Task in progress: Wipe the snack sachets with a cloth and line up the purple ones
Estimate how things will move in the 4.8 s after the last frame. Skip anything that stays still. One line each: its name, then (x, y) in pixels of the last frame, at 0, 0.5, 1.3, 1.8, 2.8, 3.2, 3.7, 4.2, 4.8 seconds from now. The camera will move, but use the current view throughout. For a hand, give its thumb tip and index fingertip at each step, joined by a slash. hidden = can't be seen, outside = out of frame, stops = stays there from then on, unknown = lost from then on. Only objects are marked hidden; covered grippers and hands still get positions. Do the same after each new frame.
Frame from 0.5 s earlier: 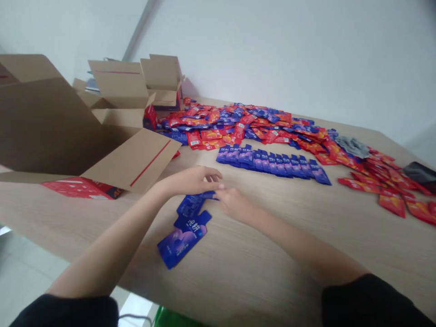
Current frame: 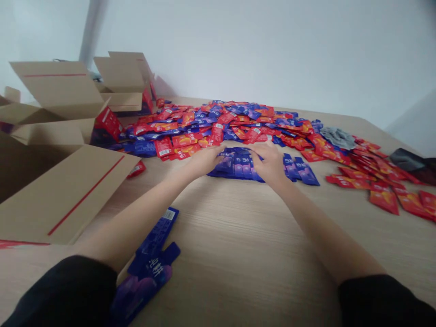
purple snack sachet: (240, 160) (234, 165) (230, 179) hidden hidden hidden hidden hidden hidden
purple snack sachet: (142, 286) (142, 286) (136, 287) (239, 226) (256, 165) (255, 167) (252, 165) (246, 173) hidden
purple snack sachet: (155, 238) (155, 238) (155, 238) (155, 238) (155, 238) (155, 238) (155, 238) (167, 228) (270, 176)
left hand: (224, 159)/(227, 150) (225, 167)/(229, 163) (173, 212)/(177, 214) (224, 203)/(224, 230) (243, 167)/(247, 161) (242, 168)/(245, 163) (228, 165)/(231, 165) (176, 226)/(175, 214) (254, 175)/(260, 168)
right hand: (252, 152)/(241, 150) (238, 172)/(233, 172) (148, 299)/(150, 275) (233, 208)/(229, 214) (265, 164)/(253, 160) (263, 169)/(250, 164) (256, 177)/(248, 172) (234, 210)/(227, 216) (289, 175)/(279, 174)

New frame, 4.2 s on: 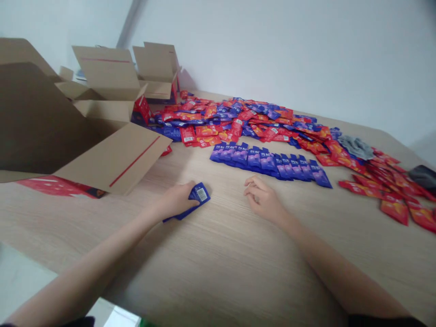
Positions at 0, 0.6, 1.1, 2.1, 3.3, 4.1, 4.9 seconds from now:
purple snack sachet: (189, 201) (288, 167) (276, 165) (279, 159) hidden hidden hidden
purple snack sachet: hidden hidden hidden hidden (308, 162) (289, 164) hidden
left hand: (197, 201)/(196, 191) (272, 165)/(278, 161) (267, 163)/(273, 159) (274, 170)/(279, 164) (293, 153)/(291, 166) (283, 173)/(286, 167) (263, 175)/(266, 173)
right hand: (251, 193)/(244, 197) (307, 168)/(297, 166) (279, 167)/(271, 164) (304, 134)/(305, 134) (330, 169)/(320, 160) (297, 176)/(287, 171) (248, 135)/(248, 131)

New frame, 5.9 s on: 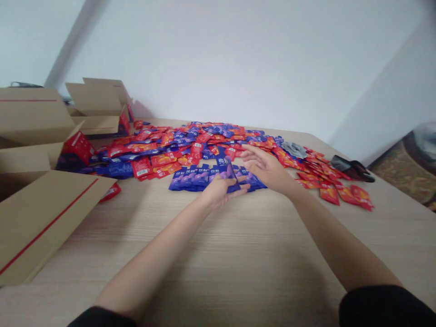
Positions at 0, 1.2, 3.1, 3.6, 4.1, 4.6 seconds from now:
purple snack sachet: (228, 176) (258, 176) hidden hidden hidden hidden
purple snack sachet: hidden hidden hidden hidden (296, 157) (288, 183)
left hand: (238, 182)/(240, 171) (248, 190)/(252, 183) (274, 189)/(279, 182) (274, 190)/(275, 182) (274, 190)/(275, 182) (286, 169)/(299, 182)
right hand: (244, 167)/(237, 152) (264, 184)/(256, 182) (293, 155)/(296, 153) (290, 161)/(297, 157) (294, 154)/(299, 152) (292, 166)/(290, 167)

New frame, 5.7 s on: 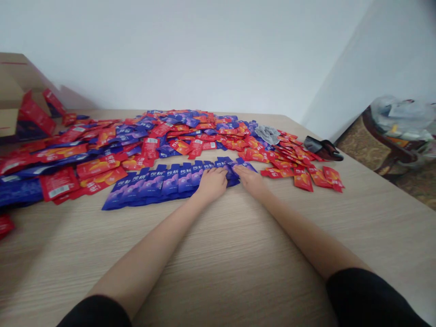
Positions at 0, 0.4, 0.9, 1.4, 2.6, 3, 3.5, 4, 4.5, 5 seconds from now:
purple snack sachet: hidden hidden hidden hidden hidden hidden hidden (137, 140) (194, 195) (232, 175)
left hand: (225, 177)/(228, 174) (230, 178)/(232, 168) (230, 189)/(230, 176) (230, 175)/(234, 167) (151, 182)/(152, 170) (167, 181)/(172, 184) (168, 193)/(174, 188) (128, 163)/(155, 166) (187, 180)/(207, 196) (226, 190)/(231, 181)
right hand: (240, 174)/(230, 168) (244, 171)/(242, 162) (238, 176)/(235, 168) (234, 177)/(231, 170) (219, 182)/(219, 165) (205, 158)/(201, 159) (152, 157)/(157, 150) (156, 152)/(146, 141) (216, 204)/(193, 190) (241, 184)/(231, 174)

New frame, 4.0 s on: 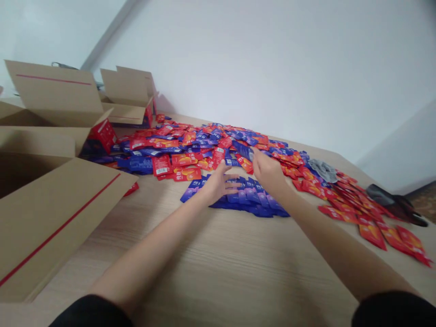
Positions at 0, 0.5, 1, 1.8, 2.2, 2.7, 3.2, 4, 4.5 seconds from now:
purple snack sachet: (243, 150) (280, 203) (291, 198) (299, 202) stops
purple snack sachet: hidden hidden hidden (242, 161) (232, 159) (228, 154) (194, 246) (164, 241) (165, 240)
left hand: (230, 165)/(240, 171) (275, 191)/(285, 211) (290, 210)/(293, 204) (264, 223)/(269, 229) (251, 243)/(255, 251) (241, 222)/(241, 230) (187, 277)/(190, 280) (171, 273)/(173, 240) (175, 271)/(176, 236)
right hand: (251, 162)/(244, 151) (304, 220)/(291, 202) (301, 209)/(291, 197) (310, 196)/(304, 193) (241, 164)/(234, 160) (235, 155)/(229, 155) (194, 255)/(179, 237) (175, 247)/(173, 225) (191, 158)/(184, 157)

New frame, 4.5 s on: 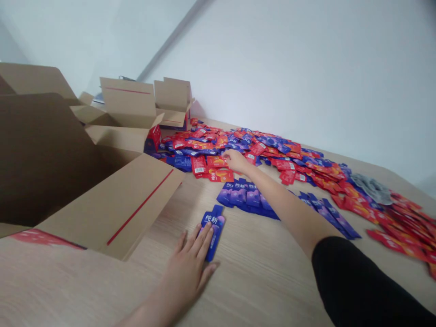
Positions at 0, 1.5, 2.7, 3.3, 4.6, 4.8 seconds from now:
purple snack sachet: (211, 232) (209, 234) (215, 241) stops
purple snack sachet: hidden hidden (327, 308) (286, 261) (226, 235) (233, 238)
purple snack sachet: hidden hidden (299, 310) (217, 236) (201, 256) (227, 269)
purple snack sachet: hidden hidden (303, 308) outside stops
left hand: (217, 262)/(217, 230) (210, 263)/(216, 231) outside/(287, 311) (206, 248)/(201, 254) (191, 258)/(194, 256) (213, 265)/(216, 264)

